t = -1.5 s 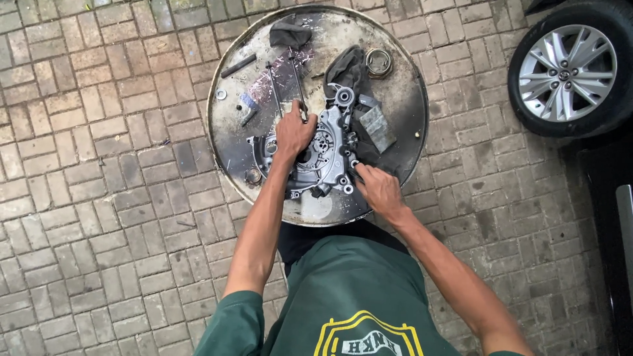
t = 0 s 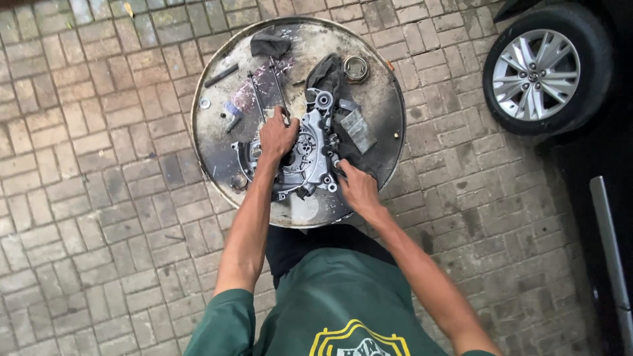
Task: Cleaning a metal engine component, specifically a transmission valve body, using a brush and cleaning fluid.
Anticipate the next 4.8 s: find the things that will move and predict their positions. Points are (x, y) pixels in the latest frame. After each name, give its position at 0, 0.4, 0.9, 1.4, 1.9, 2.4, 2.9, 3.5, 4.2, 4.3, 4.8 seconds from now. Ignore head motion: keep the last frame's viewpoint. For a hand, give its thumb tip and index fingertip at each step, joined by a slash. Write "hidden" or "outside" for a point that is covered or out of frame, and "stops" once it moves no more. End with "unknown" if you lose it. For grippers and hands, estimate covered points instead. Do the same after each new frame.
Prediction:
small folded gray sandpaper strip: (337, 169) (380, 188) (357, 198) (344, 185) (338, 183) (338, 182) (340, 186) (342, 195) (348, 188) (361, 186) (375, 145)
right hand: (341, 179)/(339, 169) (375, 190)/(378, 181) (356, 193)/(353, 195) (338, 174)/(342, 182) (338, 172)/(336, 177) (339, 172)/(342, 179) (340, 178)/(345, 184) (342, 186)/(347, 197) (347, 176)/(347, 183) (358, 175)/(358, 182) (366, 154)/(386, 139)

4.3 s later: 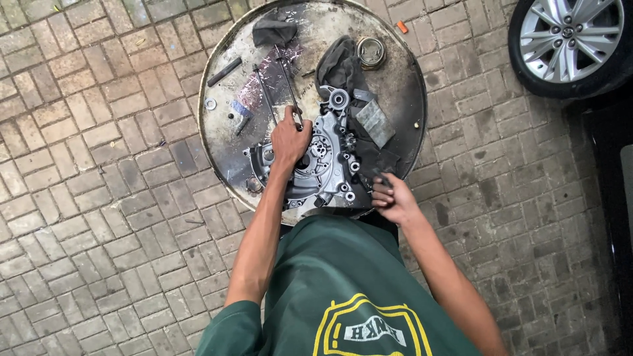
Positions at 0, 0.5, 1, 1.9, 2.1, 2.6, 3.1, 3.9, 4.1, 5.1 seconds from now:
silver metal engine casing: (315, 157) (314, 159) (313, 160) (320, 153) (319, 152) (325, 160) (324, 151) (320, 152) (319, 151) (331, 157)
black-handled wire brush: hidden hidden (355, 183) (393, 185) (409, 181) (372, 159) (391, 146) (374, 156) (356, 170) (381, 180)
small folded gray sandpaper strip: (381, 180) (396, 137) (406, 116) stops
left hand: (306, 124)/(300, 117) (306, 124)/(300, 116) (297, 125)/(296, 114) (311, 122)/(303, 114) (312, 120)/(303, 114) (319, 115)/(307, 115) (308, 106)/(301, 110) (292, 119)/(294, 119) (290, 119)/(293, 118) (324, 116)/(314, 119)
right hand: (379, 173)/(380, 181) (388, 152)/(409, 134) (352, 195)/(361, 176) (400, 194)/(393, 193) (412, 193)/(403, 200) (365, 170)/(364, 167) (384, 163)/(380, 154) (369, 174)/(369, 162) (370, 181)/(372, 186) (392, 195)/(380, 212)

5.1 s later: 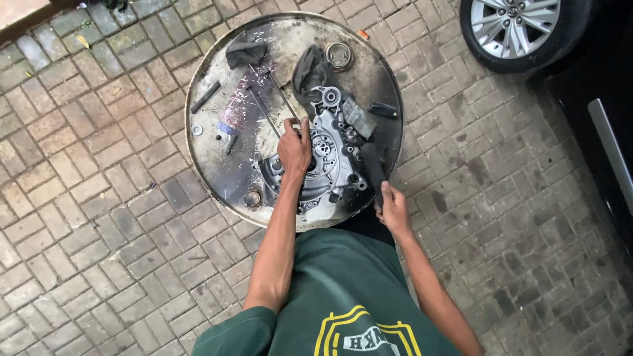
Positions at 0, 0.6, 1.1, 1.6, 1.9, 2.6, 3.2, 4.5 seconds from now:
black-handled wire brush: (373, 170) (366, 162) (365, 160) (352, 152) (357, 153) (360, 151) (360, 167) (368, 177)
left hand: (308, 120)/(299, 126) (311, 115)/(299, 121) (315, 115)/(304, 122) stops
right hand: (386, 182)/(378, 201) (385, 172)/(376, 182) (386, 169)/(379, 186) (376, 159)/(370, 176) (383, 163)/(373, 179) (382, 157)/(372, 175) (386, 176)/(379, 191) (395, 189)/(391, 207)

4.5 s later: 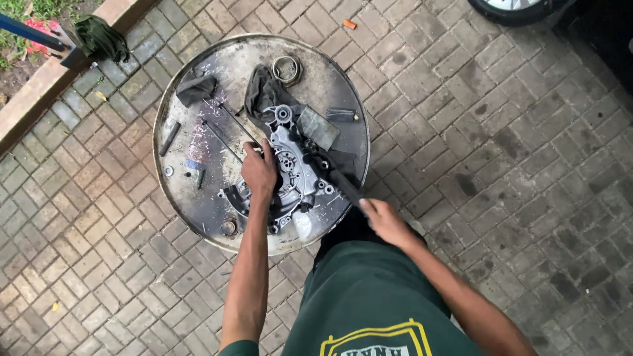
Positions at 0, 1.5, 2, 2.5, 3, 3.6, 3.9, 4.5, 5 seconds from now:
silver metal engine casing: (286, 170) (277, 179) (260, 176) (260, 172) (264, 171) (258, 174) (257, 174) (266, 173) (265, 172)
black-handled wire brush: (345, 186) (330, 154) stops
small folded gray sandpaper strip: (341, 115) (341, 115) (333, 109) (331, 115) (304, 153) (302, 148) (308, 155) (308, 149) (320, 146)
left hand: (266, 141)/(258, 148) (242, 148)/(247, 150) (219, 174)/(217, 167) (216, 167)/(225, 169) (218, 168)/(224, 170) (216, 161)/(222, 165) (215, 162)/(221, 165) (227, 157)/(230, 161) (220, 160)/(223, 163)
right hand: (364, 200)/(365, 218) (341, 172)/(343, 161) (325, 120)/(328, 105) (313, 122)/(317, 106) (293, 157)/(288, 152) (307, 159)/(298, 151) (311, 158)/(306, 155) (313, 159)/(305, 158) (308, 147)/(304, 140)

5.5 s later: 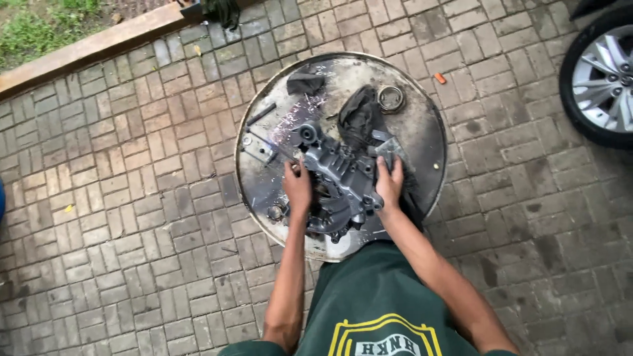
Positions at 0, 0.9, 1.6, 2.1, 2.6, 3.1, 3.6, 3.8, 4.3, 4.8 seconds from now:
silver metal engine casing: (333, 183) (330, 188) (326, 183) stops
small folded gray sandpaper strip: (388, 161) (379, 159) (361, 174) (362, 179) (357, 176) (350, 183) (359, 188) (349, 187) (351, 186) (356, 186)
left hand: (304, 161)/(302, 164) (294, 171)/(298, 175) (285, 168)/(290, 171) (283, 171)/(288, 175) (285, 174)/(290, 178) (287, 174)/(290, 178) (286, 173)/(290, 179) (280, 170)/(286, 175) stops
right hand: (380, 153)/(393, 150) (369, 156)/(378, 147) (347, 174)/(349, 170) (349, 184)/(349, 178) (342, 177)/(345, 172) (341, 195)/(339, 187) (348, 190)/(347, 185) (361, 202)/(351, 188) (366, 196)/(347, 190) (374, 200)/(352, 189)

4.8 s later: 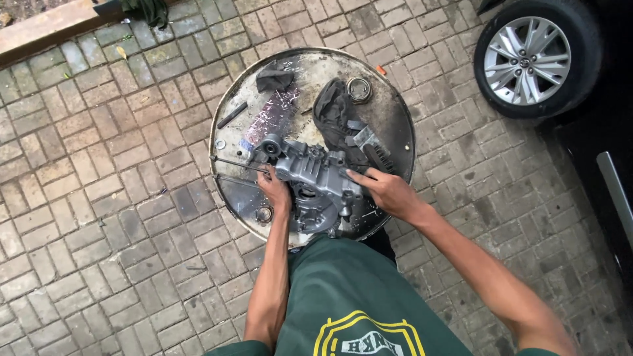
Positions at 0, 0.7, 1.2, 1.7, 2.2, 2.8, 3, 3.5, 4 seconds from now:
silver metal engine casing: (315, 179) (314, 181) (314, 180) (317, 182) (325, 182) (328, 179) (327, 181) (330, 182) (331, 185)
small folded gray sandpaper strip: (351, 173) (347, 180) (347, 180) (351, 183) (370, 182) (367, 179) (370, 183) (368, 187) (373, 194)
left hand: (271, 166)/(274, 172) (272, 163)/(277, 171) (275, 160)/(281, 166) (278, 159)/(283, 165) (295, 154)/(294, 163) (301, 154)/(298, 161) (301, 154)/(299, 161) (306, 153)/(303, 160) (307, 154)/(304, 161)
right hand: (370, 184)/(348, 176) (365, 188)/(345, 180) (365, 192)/(345, 181) (369, 195)/(349, 182) (390, 190)/(375, 183) (385, 188)/(370, 180) (392, 188)/(376, 183) (385, 196)/(372, 189) (392, 202)/(377, 194)

